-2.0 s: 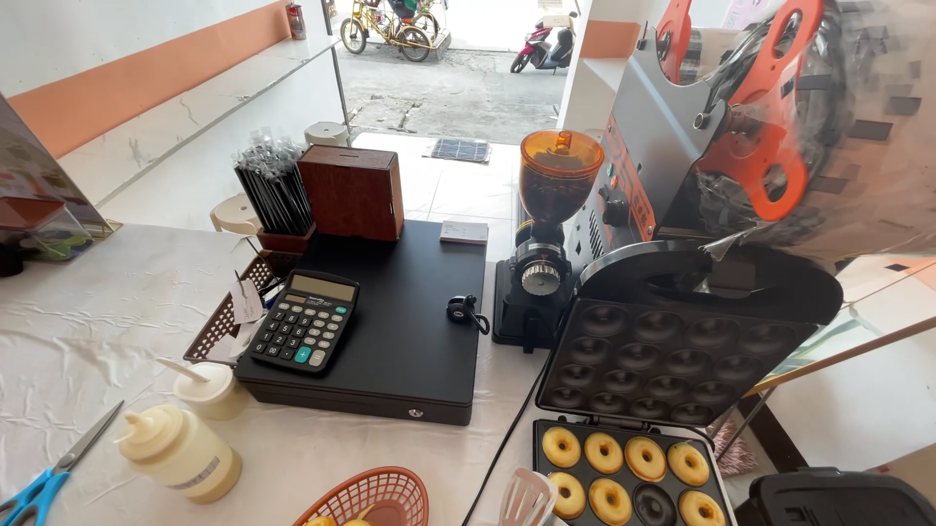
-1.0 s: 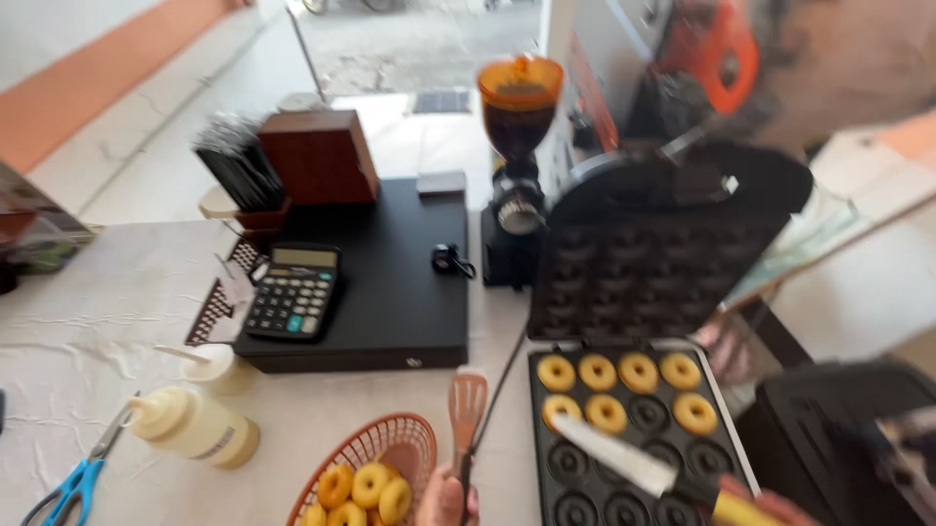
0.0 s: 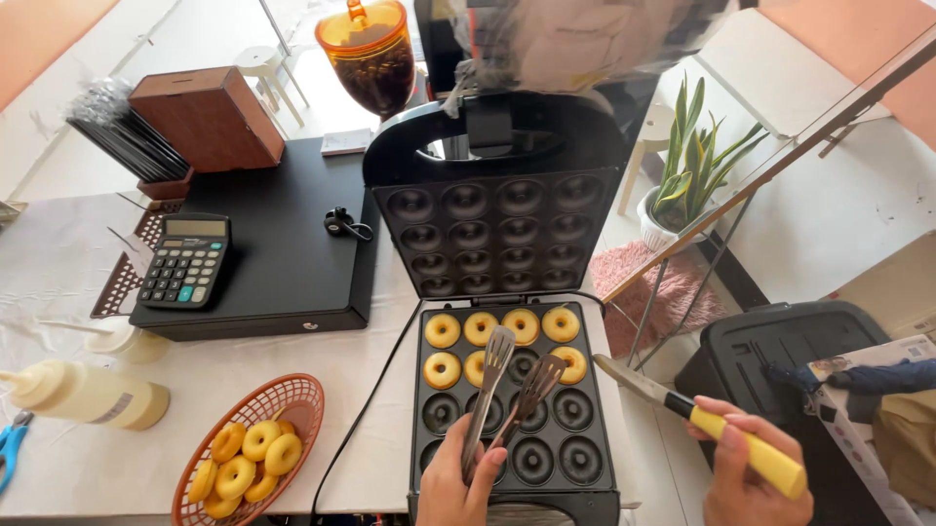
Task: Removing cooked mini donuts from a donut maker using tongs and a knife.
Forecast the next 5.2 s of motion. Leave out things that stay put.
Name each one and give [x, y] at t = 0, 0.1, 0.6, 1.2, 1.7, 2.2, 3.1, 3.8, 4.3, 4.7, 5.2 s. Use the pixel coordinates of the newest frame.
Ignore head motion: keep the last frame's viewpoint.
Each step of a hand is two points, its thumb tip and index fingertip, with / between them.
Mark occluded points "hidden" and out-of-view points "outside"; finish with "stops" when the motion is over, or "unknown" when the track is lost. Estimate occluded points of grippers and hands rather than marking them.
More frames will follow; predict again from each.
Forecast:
metal slotted tongs: [497, 409] [511, 407] [514, 399] [504, 398] [508, 402] [506, 407] [500, 402] [502, 402] [501, 402] [496, 404] [491, 410]
yellow-handled knife: [690, 412] [682, 408] [673, 417] [674, 424] [672, 422] [671, 422] [670, 421] [670, 419] [667, 411] [666, 404] [660, 409]
left hand: [498, 449]/[474, 414] [511, 445]/[485, 410] [506, 426]/[492, 401] [497, 430]/[479, 404] [501, 434]/[481, 407] [502, 441]/[481, 413] [492, 434]/[475, 410] [495, 433]/[477, 409] [495, 435]/[473, 408] [490, 439]/[464, 411] [485, 445]/[462, 415]
right hand: [737, 423]/[735, 420] [729, 424]/[727, 418] [714, 433]/[715, 425] [717, 447]/[720, 435] [718, 446]/[722, 433] [719, 446]/[726, 431] [718, 445]/[727, 432] [719, 442]/[726, 428] [711, 431]/[714, 419] [708, 416]/[710, 409] [709, 427]/[712, 416]

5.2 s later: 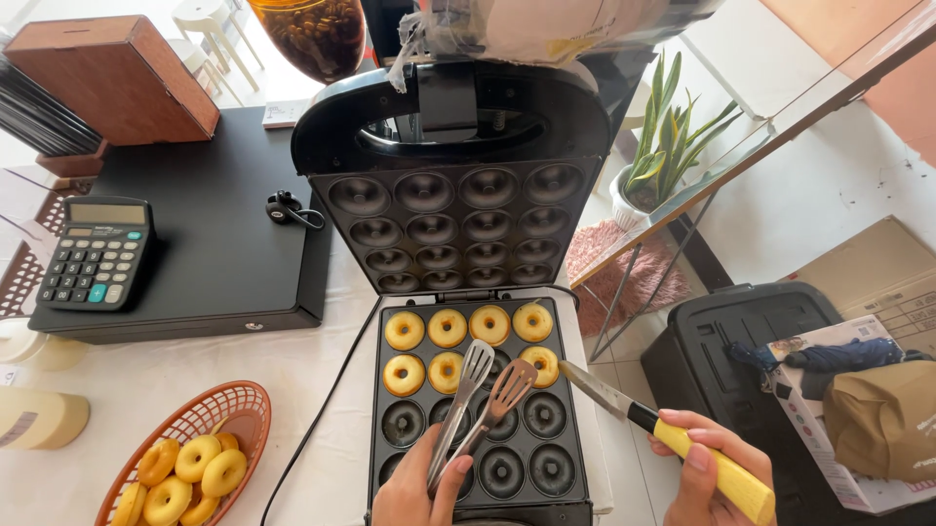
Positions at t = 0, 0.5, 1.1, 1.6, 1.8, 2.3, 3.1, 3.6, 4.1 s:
metal slotted tongs: [469, 418] [473, 415] [464, 417] [460, 421] [461, 422] [454, 419] [447, 423] [467, 429] [472, 428]
yellow-handled knife: [652, 424] [651, 418] [661, 424] [662, 431] [652, 427] [637, 428] [633, 445] [614, 455] [620, 452]
left hand: [463, 458]/[438, 423] [467, 454]/[441, 419] [462, 456]/[431, 417] [460, 461]/[428, 422] [460, 462]/[427, 424] [454, 458]/[421, 421] [442, 464]/[414, 424] [454, 468]/[438, 435] [458, 460]/[450, 434]
right hand: [705, 446]/[708, 431] [705, 442]/[698, 424] [715, 452]/[710, 440] [703, 443]/[719, 435] [697, 434]/[712, 435] [672, 428]/[685, 449] [669, 446]/[678, 470] [631, 462]/[646, 476] [642, 466]/[658, 478]

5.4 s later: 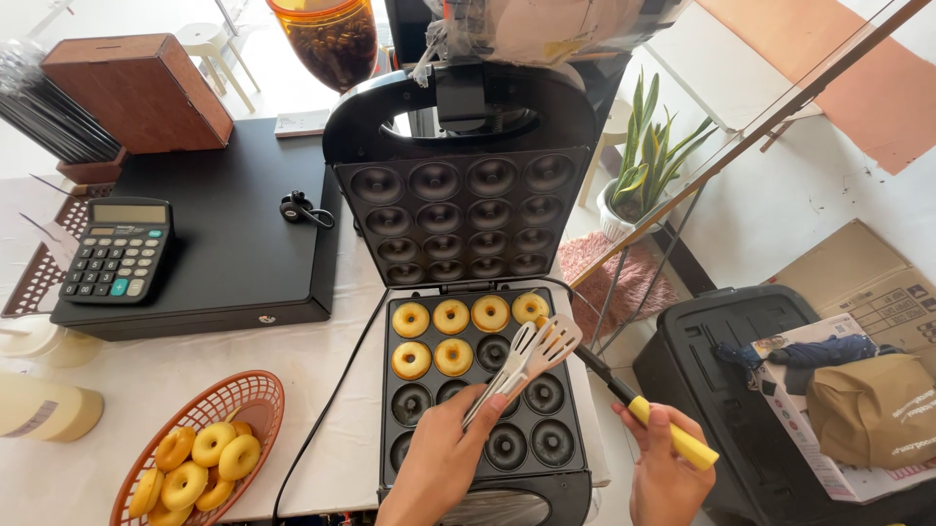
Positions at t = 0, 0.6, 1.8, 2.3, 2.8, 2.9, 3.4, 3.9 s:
metal slotted tongs: [512, 373] [522, 361] [497, 413] [414, 403] [384, 420] [368, 426] [197, 500] outside
yellow-handled knife: [626, 394] [629, 387] [615, 408] [608, 411] [581, 370] [554, 362] [356, 369] [297, 411]
golden mini donut: hidden hidden hidden [521, 389] [482, 374] [455, 376] [273, 417] [238, 473]
left hand: [499, 396]/[495, 399] [510, 382]/[501, 374] [480, 434]/[469, 415] [388, 431]/[395, 419] [350, 450]/[375, 483] [332, 460]/[359, 484] outside outside
right hand: [656, 411]/[647, 407] [674, 393]/[656, 392] [662, 399]/[650, 402] [649, 398]/[641, 403] [622, 343]/[617, 350] [591, 332]/[587, 339] [381, 328]/[383, 338] [308, 369]/[319, 378]

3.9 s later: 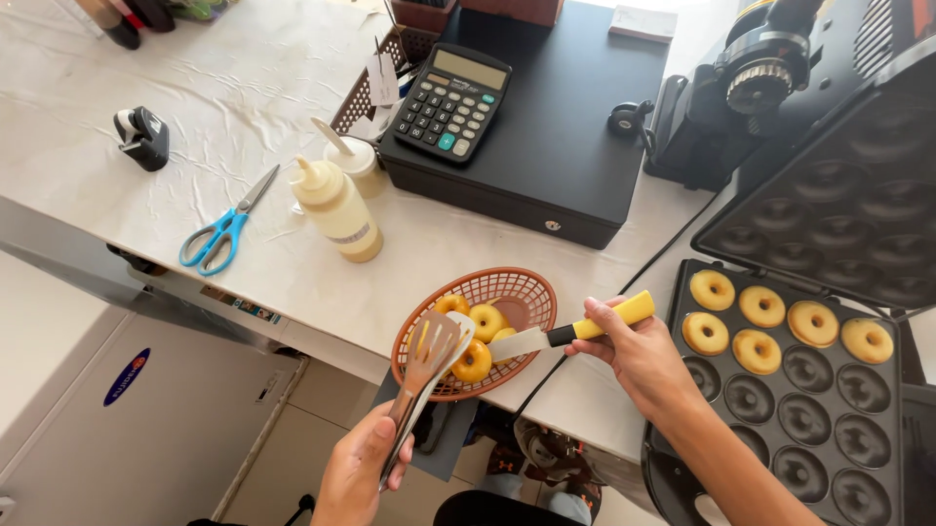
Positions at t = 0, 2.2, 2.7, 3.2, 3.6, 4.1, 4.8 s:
metal slotted tongs: [418, 387] [614, 406] [664, 429] [673, 405] [651, 385] [684, 394] [666, 383]
yellow-handled knife: [563, 335] hidden hidden hidden outside [906, 454] [916, 459]
golden mini donut: [471, 361] [454, 373] stops
left hand: [382, 420]/[418, 409] [562, 428]/[579, 416] [624, 444]/[631, 437] [634, 427]/[633, 415] [635, 425]/[629, 398] [674, 434]/[657, 404] [656, 419]/[639, 393]

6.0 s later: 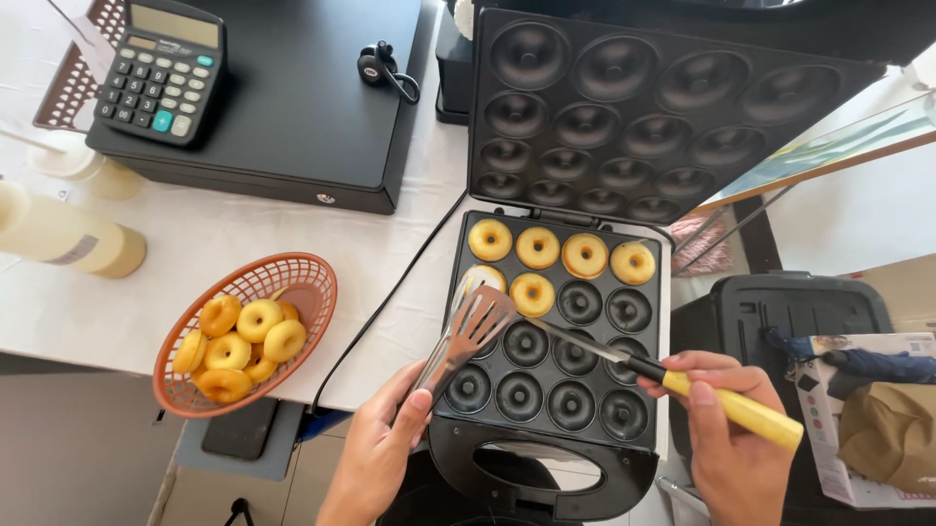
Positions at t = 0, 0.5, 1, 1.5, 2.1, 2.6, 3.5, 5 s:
metal slotted tongs: [453, 348] [462, 355] [459, 364] [462, 360] [448, 358] [448, 363] [464, 363] [467, 383]
yellow-handled knife: [655, 374] [660, 380] [658, 383] [622, 377] [619, 386] [621, 386] [667, 373] [663, 364]
left hand: [428, 390]/[436, 363] [439, 392]/[448, 364] [437, 398]/[447, 370] [435, 398]/[451, 370] [417, 393]/[433, 366] [416, 394]/[425, 372] [430, 401]/[442, 373] [442, 433]/[442, 394]
right hand: [703, 381]/[704, 378] [704, 391]/[703, 390] [704, 392]/[701, 394] [650, 389]/[643, 382] [654, 392]/[643, 387] [651, 398]/[642, 392] [711, 381]/[709, 373] [708, 367]/[705, 365]

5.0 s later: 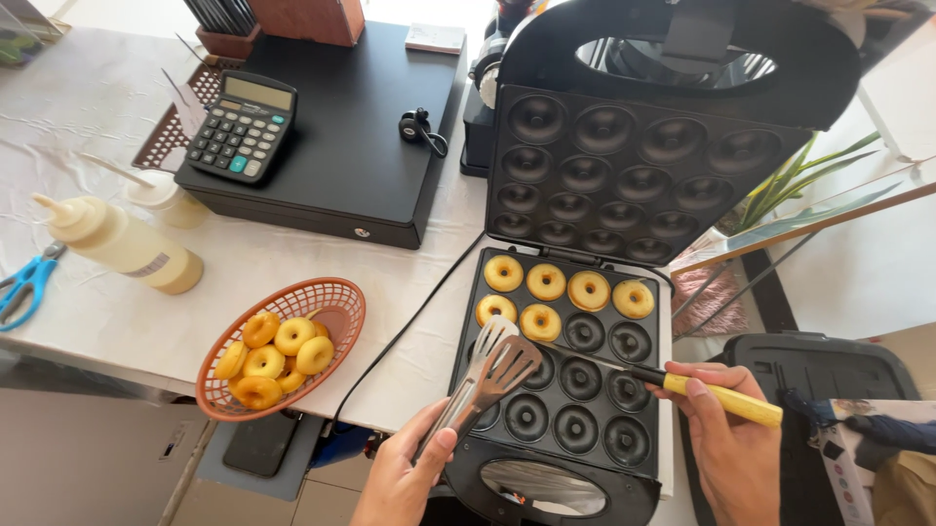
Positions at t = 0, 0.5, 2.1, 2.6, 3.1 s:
metal slotted tongs: [474, 390] [470, 386] [493, 333] [511, 327] [512, 322]
yellow-handled knife: [655, 378] [651, 370] hidden hidden [630, 486]
left hand: [448, 431]/[451, 402] [447, 422]/[453, 398] [475, 353]/[471, 335] [487, 348]/[489, 330] [486, 339]/[491, 324]

